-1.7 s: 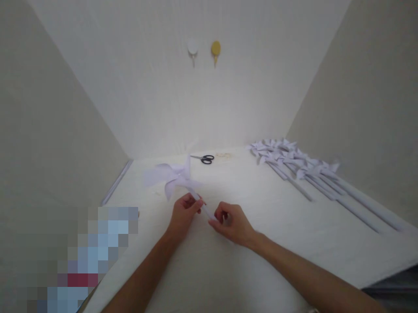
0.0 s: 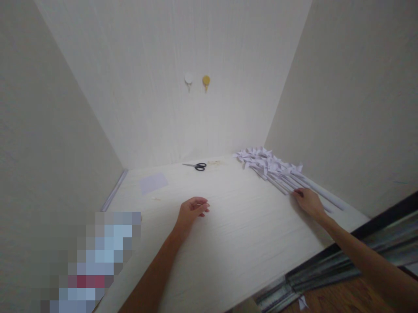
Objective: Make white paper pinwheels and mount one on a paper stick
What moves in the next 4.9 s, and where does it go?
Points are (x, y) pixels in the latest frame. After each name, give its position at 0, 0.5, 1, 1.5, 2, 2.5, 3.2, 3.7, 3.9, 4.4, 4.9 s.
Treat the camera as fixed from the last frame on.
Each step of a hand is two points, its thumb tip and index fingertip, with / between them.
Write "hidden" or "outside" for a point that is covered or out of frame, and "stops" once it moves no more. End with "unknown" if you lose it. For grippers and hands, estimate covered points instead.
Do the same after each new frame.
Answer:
square sheet of white paper: (153, 183) (153, 183) (153, 183) (153, 183) (153, 183) (150, 184) (213, 202) (210, 206) (207, 206) (214, 220) (214, 222)
left hand: (209, 204)/(207, 203) (209, 205)/(207, 203) (207, 201)/(209, 207) (190, 190)/(191, 190) (173, 184)/(167, 173) (164, 177)/(165, 177) (212, 218)/(214, 215) (209, 223)/(211, 223) (207, 221)/(208, 220) (209, 221)/(204, 224) (212, 222)/(204, 223)
right hand: (294, 192)/(291, 193) (294, 190)/(292, 191) (233, 181)/(235, 191) (203, 193)/(204, 204) (203, 193)/(205, 204) (204, 193)/(206, 204) (214, 199)/(213, 194) (216, 207)/(215, 203) (217, 212)/(213, 209) (214, 211)/(213, 218) (210, 215)/(212, 220)

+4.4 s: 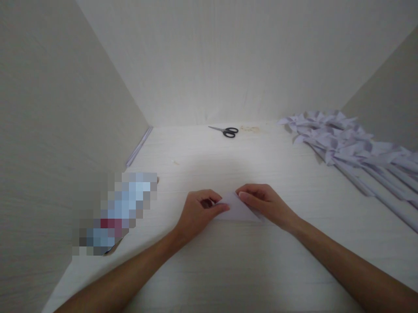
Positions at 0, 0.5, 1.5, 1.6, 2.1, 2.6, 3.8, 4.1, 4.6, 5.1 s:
square sheet of white paper: (236, 210) (235, 212) (230, 202) (227, 203) (225, 204) (224, 205) (219, 209) (219, 204) (219, 217) (232, 264)
left hand: (229, 206)/(223, 207) (233, 207)/(222, 205) (218, 190)/(212, 185) (216, 188)/(212, 185) (206, 180)/(211, 185) (206, 180)/(211, 185) (204, 180)/(206, 188) (204, 177)/(212, 182) (214, 183)/(220, 194) (244, 220)/(240, 234)
right hand: (239, 196)/(236, 202) (232, 199)/(233, 204) (237, 193)/(243, 198) (236, 196)/(243, 201) (235, 199)/(244, 204) (234, 200)/(245, 205) (233, 202)/(246, 210) (231, 201)/(243, 209) (231, 209)/(243, 218) (230, 209)/(246, 221)

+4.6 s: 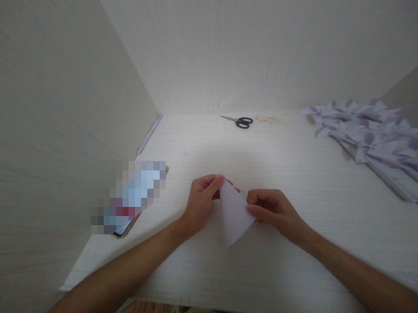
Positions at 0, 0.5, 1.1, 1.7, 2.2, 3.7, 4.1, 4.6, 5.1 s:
square sheet of white paper: (234, 213) (244, 264) (261, 211) (239, 201) (239, 205) (231, 204) (229, 205) (226, 192) (231, 188)
left hand: (226, 175)/(232, 187) (258, 217)/(253, 230) (251, 209)/(249, 213) (234, 183)/(228, 184) (232, 191)/(237, 169) (222, 179)/(233, 179) (219, 179)/(233, 181) (201, 163)/(210, 164) (204, 164)/(212, 168)
right hand: (245, 205)/(257, 215) (243, 204)/(260, 218) (269, 172)/(273, 183) (255, 198)/(250, 195) (247, 202)/(244, 208) (238, 212)/(248, 223) (239, 212)/(247, 224) (247, 196)/(242, 195) (264, 182)/(252, 176)

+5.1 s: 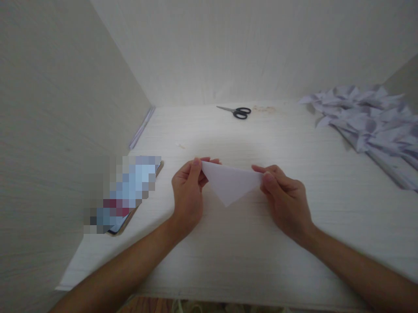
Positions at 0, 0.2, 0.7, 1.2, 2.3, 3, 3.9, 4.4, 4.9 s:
square sheet of white paper: (230, 182) (233, 180) (239, 183) (247, 182) (256, 206) (256, 208) (293, 187) (256, 227) (279, 190)
left hand: (200, 157)/(209, 161) (202, 156)/(211, 162) (211, 160)/(216, 166) (219, 164)/(224, 172) (253, 192)/(240, 209) (253, 191)/(241, 209) (237, 182)/(234, 197) (256, 192)/(247, 208) (252, 193)/(241, 207)
right hand: (264, 175)/(252, 169) (268, 171)/(258, 169) (267, 163)/(265, 177) (276, 159)/(270, 174) (263, 168)/(265, 187) (261, 171)/(261, 183) (292, 148)/(302, 168) (253, 177)/(268, 198) (290, 147)/(297, 170)

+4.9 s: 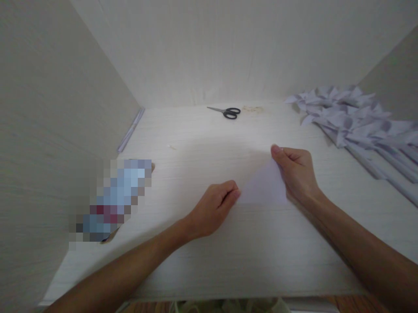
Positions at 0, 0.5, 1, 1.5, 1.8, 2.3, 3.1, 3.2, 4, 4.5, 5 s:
square sheet of white paper: (267, 186) (254, 199) (251, 193) (250, 191) (255, 192) (246, 214) (260, 191) (251, 197) (290, 164) (253, 188) (258, 190)
left hand: (241, 190)/(232, 204) (241, 188)/(234, 202) (240, 186)/(235, 199) (234, 185)/(229, 199) (238, 189)/(232, 203) (243, 189)/(236, 203) (232, 184)/(232, 199) (237, 186)/(235, 200) (236, 191)/(229, 207) (241, 191)/(234, 206) (240, 194)/(234, 208)
right hand: (275, 145)/(283, 166) (254, 159)/(268, 180) (241, 173)/(248, 181) (262, 158)/(261, 171) (263, 156)/(272, 173) (240, 176)/(255, 193) (262, 152)/(268, 172) (251, 161)/(263, 180) (296, 135)/(301, 156) (241, 177)/(249, 184) (273, 149)/(281, 155)

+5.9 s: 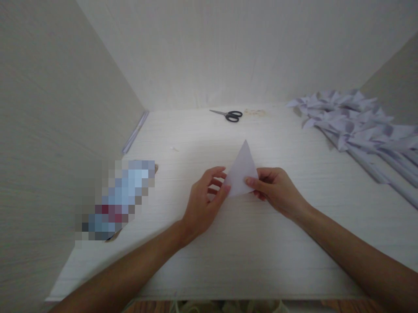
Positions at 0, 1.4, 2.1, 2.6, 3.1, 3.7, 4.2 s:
square sheet of white paper: (242, 174) (249, 175) (232, 181) (240, 190) (241, 187) (240, 185) (239, 184)
left hand: (232, 187)/(226, 170) (232, 182)/(227, 178) (234, 188)/(236, 179) (228, 196)/(240, 166) (234, 201)/(235, 165) (246, 203)/(234, 171) (234, 194)/(237, 165)
right hand: (244, 179)/(249, 189) (253, 171)/(252, 170) (242, 176)/(245, 195) (236, 191)/(229, 186) (242, 186)/(227, 184) (241, 179)/(231, 175) (244, 180)/(236, 186)

